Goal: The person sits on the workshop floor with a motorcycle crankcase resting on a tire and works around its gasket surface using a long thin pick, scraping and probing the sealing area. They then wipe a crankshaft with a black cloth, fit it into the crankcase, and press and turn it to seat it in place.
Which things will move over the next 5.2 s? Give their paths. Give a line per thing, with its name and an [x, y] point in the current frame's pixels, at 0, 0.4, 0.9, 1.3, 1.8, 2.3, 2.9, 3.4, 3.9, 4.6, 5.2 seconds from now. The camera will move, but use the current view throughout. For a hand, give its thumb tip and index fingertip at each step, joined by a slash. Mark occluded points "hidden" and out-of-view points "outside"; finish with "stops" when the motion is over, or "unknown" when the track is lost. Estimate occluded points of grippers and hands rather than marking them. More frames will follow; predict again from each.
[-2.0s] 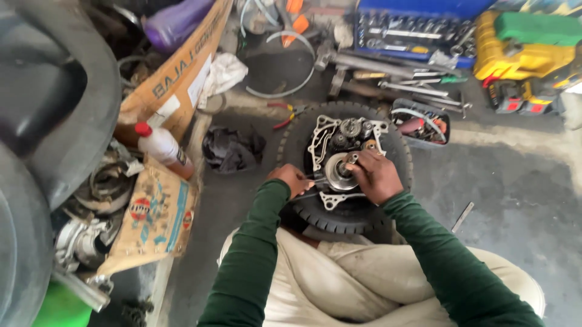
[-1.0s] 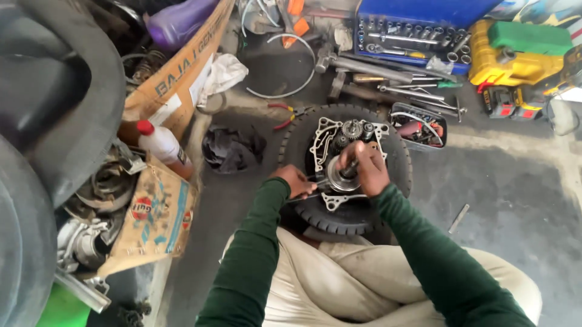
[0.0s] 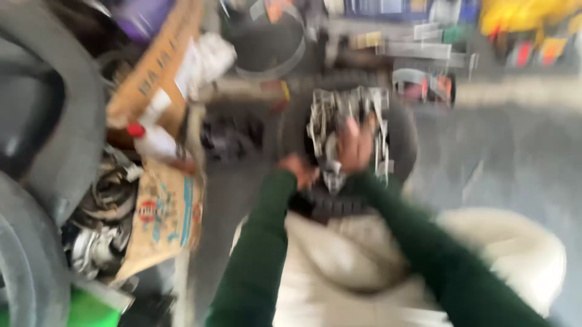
steel crankshaft with connecting rod: [342, 156] [345, 169] [345, 171] [346, 171] [348, 169] [345, 171] [344, 172] [343, 168] [345, 173] [354, 169] [354, 168]
aluminium crankcase half with gears: [348, 139] [353, 156] [354, 156] [353, 158] [353, 157] [350, 158] [349, 158] [350, 151] [353, 159] [357, 156] [357, 156]
left hand: [318, 171]/[308, 183] [318, 177]/[307, 187] [316, 179]/[307, 189] [326, 178]/[315, 188] [325, 175]/[318, 187] [327, 174]/[317, 189] [325, 170]/[316, 182] [327, 173]/[315, 189] [328, 175]/[318, 191] [332, 175]/[320, 192] [333, 174]/[320, 191]
right hand: [347, 133]/[343, 140] [357, 142]/[349, 161] [355, 144]/[352, 165] [341, 144]/[341, 162] [347, 139]/[346, 159] [344, 144]/[353, 164] [349, 144]/[353, 168] [341, 146]/[348, 165] [352, 107]/[351, 122] [341, 108]/[335, 83] [360, 139]/[356, 128]

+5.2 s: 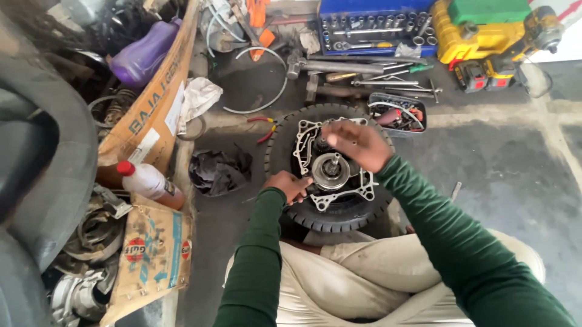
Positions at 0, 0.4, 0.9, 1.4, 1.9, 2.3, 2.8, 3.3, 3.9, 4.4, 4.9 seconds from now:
left hand: [312, 178]/[301, 196] [311, 177]/[307, 193] [316, 182]/[312, 195] [309, 179]/[302, 193] [306, 202]/[297, 208] [295, 181]/[284, 193] [301, 183]/[293, 191] [286, 160]/[278, 168] [295, 158]/[286, 161] [297, 159]/[289, 164] [303, 172]/[295, 184]
right hand: [330, 141]/[326, 131] [313, 155]/[316, 166] [329, 138]/[335, 164] [322, 142]/[325, 164] [332, 138]/[325, 158] [332, 173]/[325, 165] [330, 167]/[332, 149] [327, 169]/[335, 152] [327, 172]/[328, 161] [329, 171]/[321, 160] [324, 170]/[329, 159]

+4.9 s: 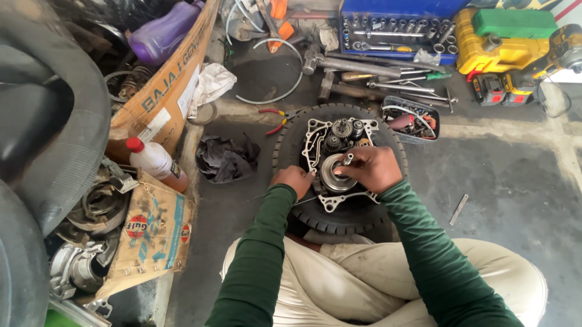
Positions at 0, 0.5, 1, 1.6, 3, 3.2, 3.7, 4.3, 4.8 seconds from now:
left hand: [313, 172]/[303, 183] [310, 171]/[303, 181] [321, 181]/[315, 194] [316, 184]/[307, 196] [336, 211]/[308, 157] [339, 209]/[308, 160] [338, 208]/[305, 157] [335, 203]/[302, 152] [335, 204]/[303, 154]
right hand: [337, 171]/[343, 160] [341, 173]/[341, 162] [339, 169]/[339, 163] [340, 145]/[341, 168] [344, 146]/[341, 169] [341, 141]/[341, 167] [339, 134]/[337, 158] [342, 141]/[340, 165] [331, 141]/[337, 165]

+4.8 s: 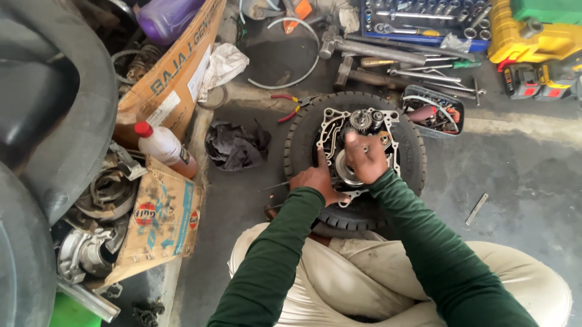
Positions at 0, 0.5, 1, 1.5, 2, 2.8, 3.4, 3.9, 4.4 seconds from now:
steel crankshaft with connecting rod: [352, 165] [348, 164] [347, 165] [355, 168] [351, 166] [362, 150] [359, 150] [352, 156] [350, 162]
aluminium crankcase half with gears: [357, 152] [350, 151] [351, 151] [358, 154] [351, 151] [346, 143] [342, 144] [351, 140] [353, 148]
left hand: [347, 201]/[316, 145] [341, 196]/[316, 145] [341, 197]/[316, 147] [340, 200]/[324, 149] [343, 198]/[319, 148] [339, 149]/[335, 146] [327, 152]/[327, 147] [331, 157]/[327, 152] [338, 166]/[324, 164]
right hand: [351, 135]/[354, 161] [356, 136]/[356, 160] [356, 133]/[357, 157] [371, 139]/[363, 158] [366, 134]/[361, 158] [413, 98]/[394, 124] [406, 102]/[392, 126] [392, 117]/[378, 137] [373, 126]/[365, 140]

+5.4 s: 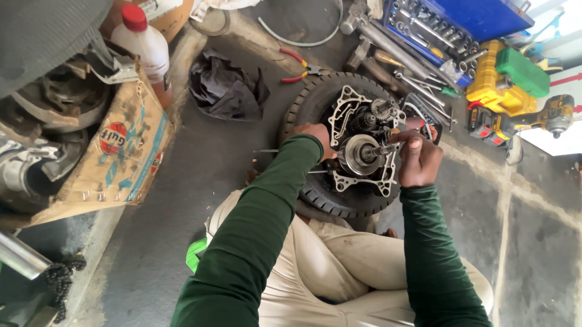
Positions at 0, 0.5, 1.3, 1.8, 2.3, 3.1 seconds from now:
steel crankshaft with connecting rod: [363, 153] [364, 154] [353, 150] [348, 151] [348, 154] [343, 155]
left hand: [335, 155]/[318, 146] [336, 157]/[316, 155] [331, 164]/[311, 166] [325, 163]/[303, 168] [325, 164]/[302, 169] [319, 165]/[294, 175]
right hand: [417, 136]/[396, 138] [423, 136]/[388, 142] [369, 122]/[367, 148] [375, 125]/[365, 146] [364, 135]/[359, 154] [363, 146]/[353, 163]

